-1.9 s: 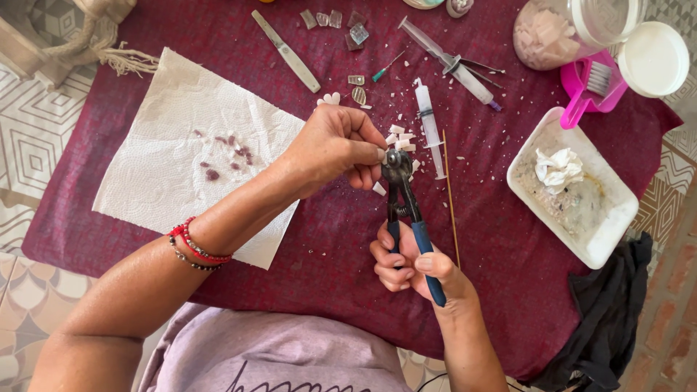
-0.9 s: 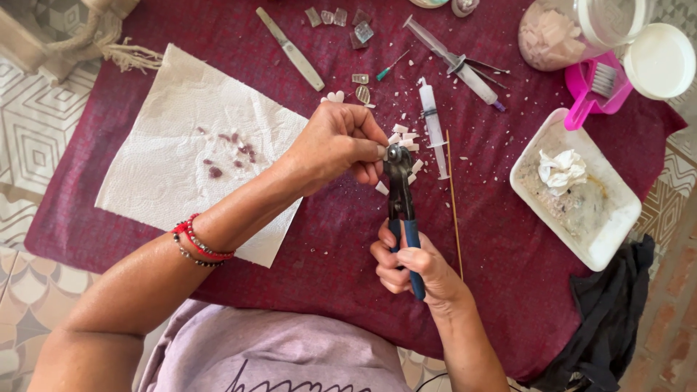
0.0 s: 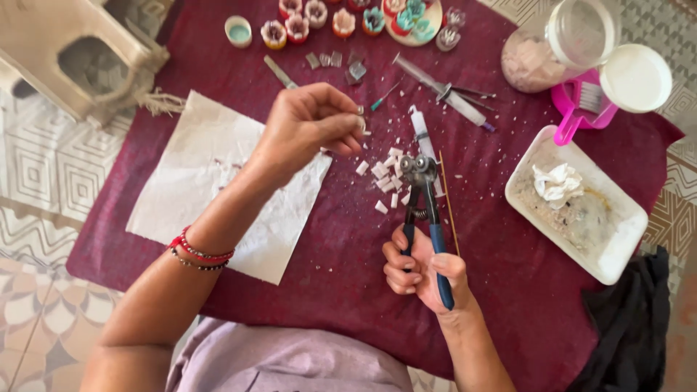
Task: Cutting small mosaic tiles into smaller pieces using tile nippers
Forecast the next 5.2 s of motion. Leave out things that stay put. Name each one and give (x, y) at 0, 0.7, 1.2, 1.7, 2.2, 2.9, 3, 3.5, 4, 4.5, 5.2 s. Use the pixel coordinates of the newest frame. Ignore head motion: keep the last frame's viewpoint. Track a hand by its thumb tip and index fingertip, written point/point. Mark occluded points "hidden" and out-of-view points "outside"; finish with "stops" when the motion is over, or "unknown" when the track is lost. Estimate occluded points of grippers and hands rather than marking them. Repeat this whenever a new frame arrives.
blue-handled tile nippers: (424, 207) (412, 214) (414, 212) (415, 213) (451, 207) (482, 222) (476, 220) (483, 219) (417, 210) (405, 213) (403, 214)
small pale pink tile piece: (360, 110) (352, 131) (346, 145) (346, 145) (346, 145) (346, 145) (346, 145) (346, 145) (346, 145) (346, 145) hidden
left hand: (353, 121)/(358, 112) (345, 119)/(355, 124) (337, 111)/(345, 128) (349, 91)/(360, 106) (344, 100)/(361, 109) (374, 158)/(382, 171) (380, 165)/(388, 171) (450, 185)/(455, 177) (389, 172)/(390, 161) (384, 177)/(386, 166) (381, 179)/(385, 167)
right hand: (433, 267)/(398, 245) (421, 271)/(395, 258) (425, 270)/(398, 256) (424, 270)/(398, 258) (452, 267)/(421, 249) (436, 277)/(437, 237) (434, 273)/(433, 234) (477, 275)/(451, 245) (420, 268)/(394, 246) (406, 273)/(385, 251) (404, 272)/(388, 252)

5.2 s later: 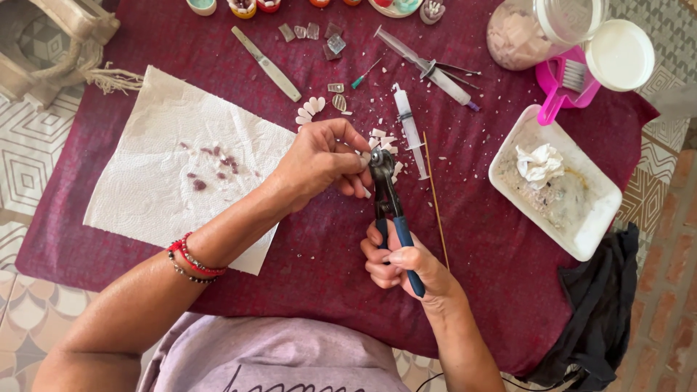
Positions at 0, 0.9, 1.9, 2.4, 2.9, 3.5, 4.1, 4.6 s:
left hand: (365, 165)/(369, 152) (362, 151)/(369, 143) (354, 164)/(363, 154) (352, 162)/(359, 152) stops

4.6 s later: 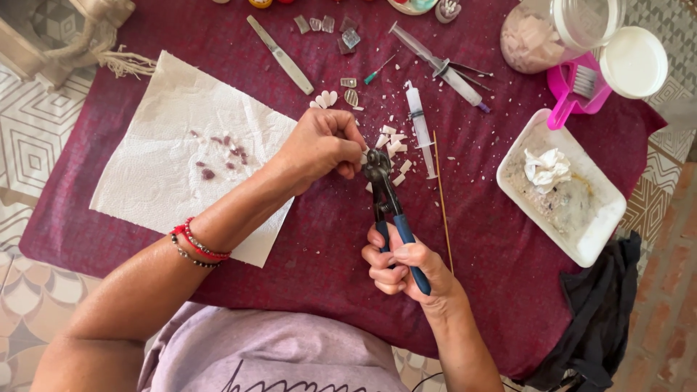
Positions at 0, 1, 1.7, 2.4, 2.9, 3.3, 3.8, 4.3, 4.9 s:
blue-handled tile nippers: (386, 200) (385, 202) (391, 198) (390, 198) (391, 198) (388, 198) (405, 194) (407, 193) (400, 198)
small pale pink tile piece: (364, 158) (364, 160) (370, 154) (369, 153) (369, 153) (367, 154) (374, 144) (380, 148) (378, 153)
left hand: (358, 157)/(366, 149) (357, 156)/(366, 151) (364, 155)/(369, 147) (363, 153)/(369, 146) (365, 154)/(369, 146) (360, 154)/(366, 147) (370, 147)/(381, 129) (379, 152)/(381, 142) (374, 156)/(378, 147)
right hand: (398, 257)/(379, 243) (399, 252)/(380, 244) (406, 258)/(372, 240) (402, 256)/(376, 240) (403, 256)/(376, 241) (393, 254)/(375, 241) (414, 251)/(386, 235) (420, 255)/(384, 234) (412, 260)/(382, 240)

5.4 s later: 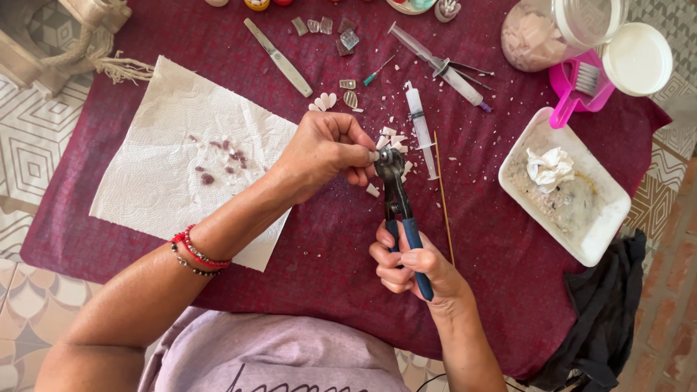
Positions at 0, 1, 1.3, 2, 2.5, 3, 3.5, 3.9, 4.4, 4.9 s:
small pale pink tile piece: (375, 156) (377, 157) (376, 157) (380, 158) (377, 160) (376, 159) (376, 161) (375, 161) (370, 170) (367, 169)
right hand: (405, 262)/(387, 243) (413, 267)/(380, 244) (408, 265)/(383, 244) (424, 261)/(387, 241) (420, 269)/(379, 247) (417, 270)/(383, 248) (413, 273)/(383, 249) (406, 271)/(387, 251) (420, 281)/(384, 255) (410, 277)/(389, 254)

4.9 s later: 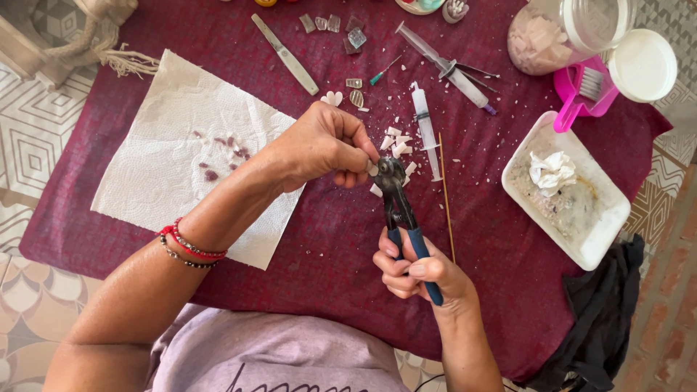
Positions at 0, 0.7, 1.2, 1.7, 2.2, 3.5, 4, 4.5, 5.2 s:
blue-handled tile nippers: (399, 210) (420, 199) (409, 199) (405, 200) stops
small pale pink tile piece: (372, 169) (377, 143) (386, 157) stops
left hand: (367, 167)/(378, 159) (371, 142)/(384, 136) (386, 165)/(389, 151) (384, 165)/(386, 153) (382, 162)/(384, 152) (379, 164)/(384, 153) (380, 164)/(384, 153) (380, 166)/(385, 154) (374, 162)/(384, 152)
right hand: (413, 278)/(393, 254) (428, 265)/(393, 238) (418, 261)/(388, 237) (410, 262)/(388, 240) (397, 257)/(386, 239) (415, 265)/(387, 242) (406, 265)/(382, 242) (415, 267)/(383, 242) (424, 268)/(385, 243)

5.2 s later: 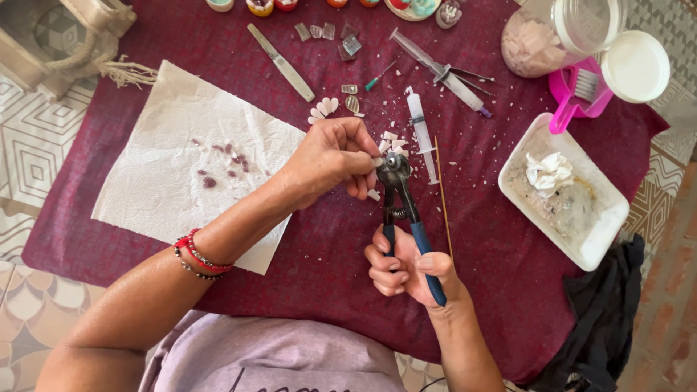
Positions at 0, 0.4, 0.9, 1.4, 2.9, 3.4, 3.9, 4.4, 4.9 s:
blue-handled tile nippers: (400, 206) (399, 208) (397, 208) (402, 207) (424, 195) (419, 197) (420, 199) (412, 199) (405, 203)
small pale pink tile piece: (378, 161) (379, 163) (376, 161) (379, 162) (380, 144) (378, 144) (379, 148) (383, 156) (380, 162)
left hand: (369, 166)/(379, 156) (371, 168)/(381, 157) (369, 164)/(379, 155) (375, 165)/(381, 157) (371, 152)/(390, 137) (380, 146)/(384, 142) (377, 153)/(385, 143) (380, 154)/(382, 148) (378, 164)/(384, 154)
right hand: (420, 270)/(382, 246) (417, 273)/(379, 249) (406, 271)/(387, 249) (421, 272)/(381, 248) (439, 260)/(396, 235) (432, 263)/(392, 236) (423, 263)/(391, 235) (415, 263)/(387, 235) (410, 266)/(383, 238)

